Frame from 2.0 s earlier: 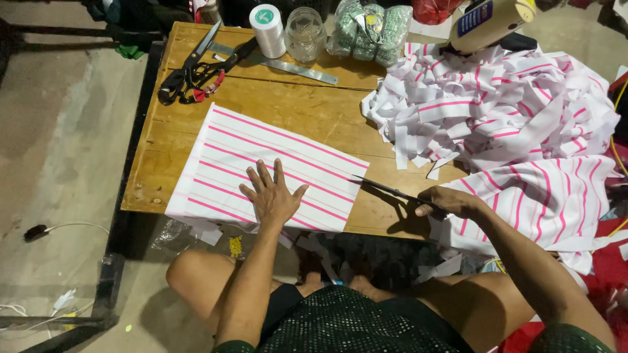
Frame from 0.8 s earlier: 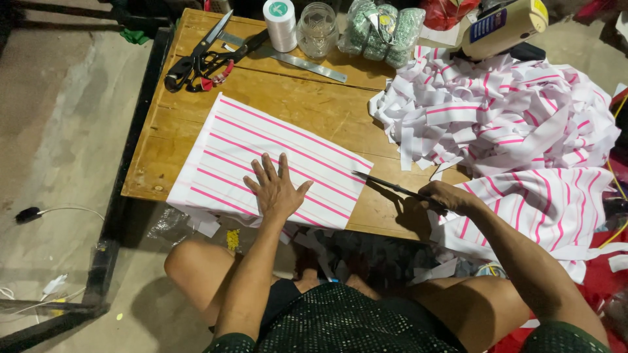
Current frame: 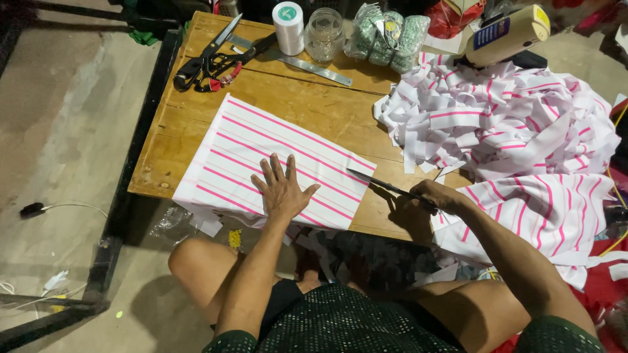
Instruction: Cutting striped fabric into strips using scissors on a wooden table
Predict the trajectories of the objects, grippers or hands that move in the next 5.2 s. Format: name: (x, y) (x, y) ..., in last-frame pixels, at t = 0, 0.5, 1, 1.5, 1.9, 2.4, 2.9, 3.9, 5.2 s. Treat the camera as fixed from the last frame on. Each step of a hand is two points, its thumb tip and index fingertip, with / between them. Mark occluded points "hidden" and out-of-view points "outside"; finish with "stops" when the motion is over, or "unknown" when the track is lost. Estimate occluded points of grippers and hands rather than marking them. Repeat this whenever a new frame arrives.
black tailor scissors: (402, 192) (394, 187) (381, 181) (372, 177) (368, 177) (358, 169) (347, 165) (328, 155) (347, 175)
white fabric piece with pink stripes: (275, 166) (274, 166) (274, 167) (272, 167) (271, 168) (270, 169) (268, 170) (267, 170) (308, 191)
left hand: (317, 186)/(289, 158) (317, 187)/(290, 159) (318, 187)/(290, 158) (317, 189)/(290, 159) (317, 189)/(290, 159) (318, 188)/(291, 159) (317, 189)/(290, 158) (316, 188)/(290, 158) (289, 183)/(271, 160)
right hand: (408, 205)/(414, 208) (398, 199)/(406, 203) (382, 195)/(391, 196) (370, 190)/(381, 195) (372, 189)/(383, 191) (365, 180)/(372, 185) (350, 175)/(358, 179) (329, 167)/(342, 169) (348, 194)/(360, 186)

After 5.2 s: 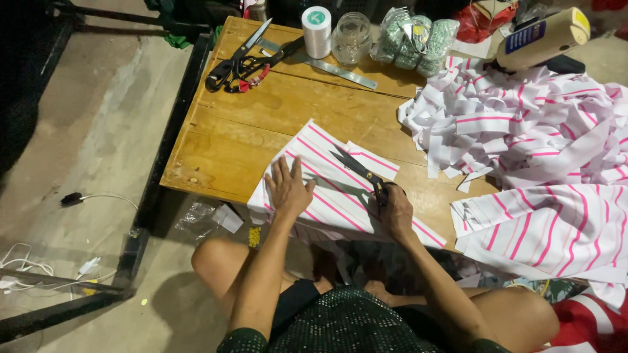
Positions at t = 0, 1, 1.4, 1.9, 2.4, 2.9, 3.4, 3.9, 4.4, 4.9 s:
black tailor scissors: (371, 177) (390, 195) (385, 191) (387, 194) (387, 195) (377, 189) (371, 182) (362, 176) (359, 172) (354, 166)
right hand: (371, 196)/(383, 189) (393, 212)/(407, 215) (383, 206)/(396, 208) (387, 207)/(398, 212) (389, 202)/(401, 210) (372, 201)/(385, 206) (369, 193)/(384, 200) (361, 186)/(375, 194) (359, 185)/(372, 189) (356, 182)/(366, 185)

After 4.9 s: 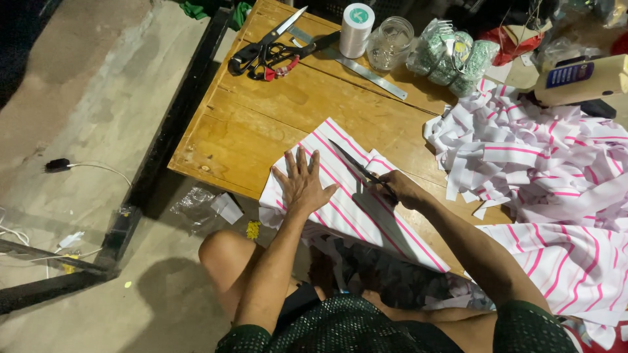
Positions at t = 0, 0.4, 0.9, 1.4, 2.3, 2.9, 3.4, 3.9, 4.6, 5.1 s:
black tailor scissors: (370, 176) (362, 167) (358, 161) (358, 169) (326, 173) (329, 171) (339, 166) (334, 136) (374, 175) (390, 185)
white fabric piece with pink stripes: (341, 199) (341, 199) (340, 201) (336, 197) (328, 190) (328, 190) (340, 195) (322, 174) (301, 159) (312, 165)
narrow white strip with pink stripe: hidden hidden (369, 148) (369, 148) (377, 152) (559, 120) (558, 142) stops
left hand: (335, 187)/(315, 153) (335, 187)/(314, 153) (335, 187)/(315, 153) (332, 183)/(312, 151) (363, 157)/(364, 138) (547, 135)/(560, 98) (327, 201)/(311, 176) (310, 153)/(293, 128) (293, 126)/(278, 102) (372, 210)/(347, 174)
right hand: (371, 191)/(380, 196) (357, 180)/(371, 185) (354, 173)/(366, 179) (371, 188)/(366, 191) (344, 189)/(345, 190) (359, 179)/(362, 182) (350, 174)/(351, 176) (347, 150)/(349, 147) (385, 201)/(386, 194) (395, 209)/(395, 207)

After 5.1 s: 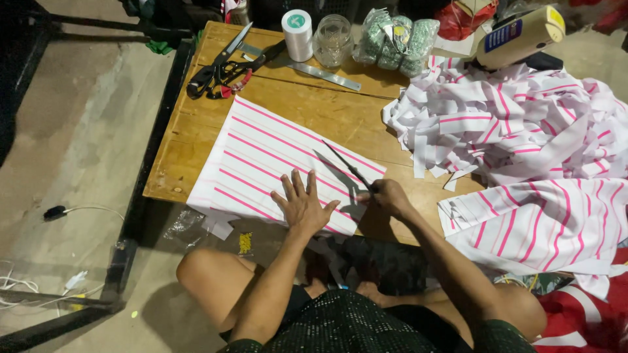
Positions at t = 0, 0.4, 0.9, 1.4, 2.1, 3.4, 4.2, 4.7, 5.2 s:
black tailor scissors: (359, 176) (441, 217) (422, 213) (419, 209) (414, 207) (398, 199) (383, 190) (374, 184) (368, 180)
left hand: (338, 203)/(311, 173) (341, 207)/(314, 174) (342, 212)/(314, 177) stops
right hand: (368, 198)/(368, 196) (447, 236)/(460, 242) (430, 229)/(437, 232) (425, 227)/(436, 229) (417, 225)/(427, 225) (400, 214)/(412, 217) (383, 206)/(396, 207) (381, 195)/(389, 201) (372, 191)/(380, 197)

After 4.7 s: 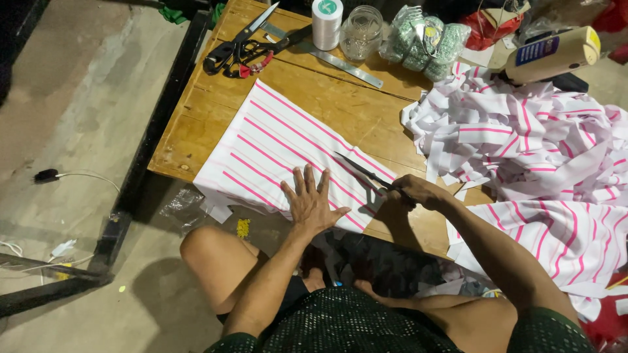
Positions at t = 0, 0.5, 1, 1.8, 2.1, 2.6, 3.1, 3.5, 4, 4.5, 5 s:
black tailor scissors: (384, 182) (378, 178) (372, 176) (372, 173) (351, 179) (358, 198) (390, 206) (374, 195) (368, 192) (360, 185) (354, 181)
white fabric piece with pink stripes: (292, 163) (292, 163) (291, 163) (292, 163) (300, 166) (305, 181) (308, 179) (307, 181) (303, 178) stops
left hand: (348, 211)/(326, 171) (348, 210)/(326, 171) (348, 211)/(326, 171) (348, 210)/(326, 172) (348, 228)/(339, 184) (288, 168)/(268, 142) (294, 159)/(270, 131) stops
right hand: (389, 194)/(397, 201) (381, 190)/(388, 196) (373, 188)/(382, 192) (376, 201)/(385, 195) (346, 206)/(356, 190) (360, 229)/(367, 216) (397, 227)/(406, 229) (375, 209)/(388, 215) (368, 208)/(382, 213) (360, 200)/(372, 205) (357, 195)/(368, 202)

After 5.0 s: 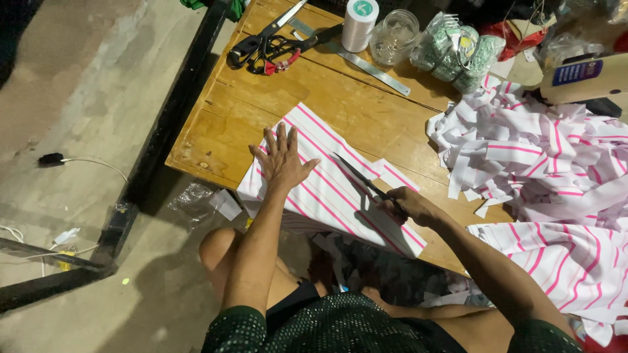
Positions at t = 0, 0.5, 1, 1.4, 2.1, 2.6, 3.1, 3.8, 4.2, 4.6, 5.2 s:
black tailor scissors: (376, 190) (370, 184) (369, 184) (364, 179) (353, 167) (346, 161) (339, 155) (330, 147) (326, 145) (325, 143) (321, 141)
right hand: (379, 205)/(389, 213) (366, 199)/(380, 205) (370, 197)/(382, 205) (366, 189)/(376, 197) (354, 180)/(363, 185) (345, 175)/(356, 181) (341, 168)/(351, 174) (329, 160)/(338, 167) (327, 157)/(338, 163) (329, 158)/(336, 162) (320, 152)/(333, 160)

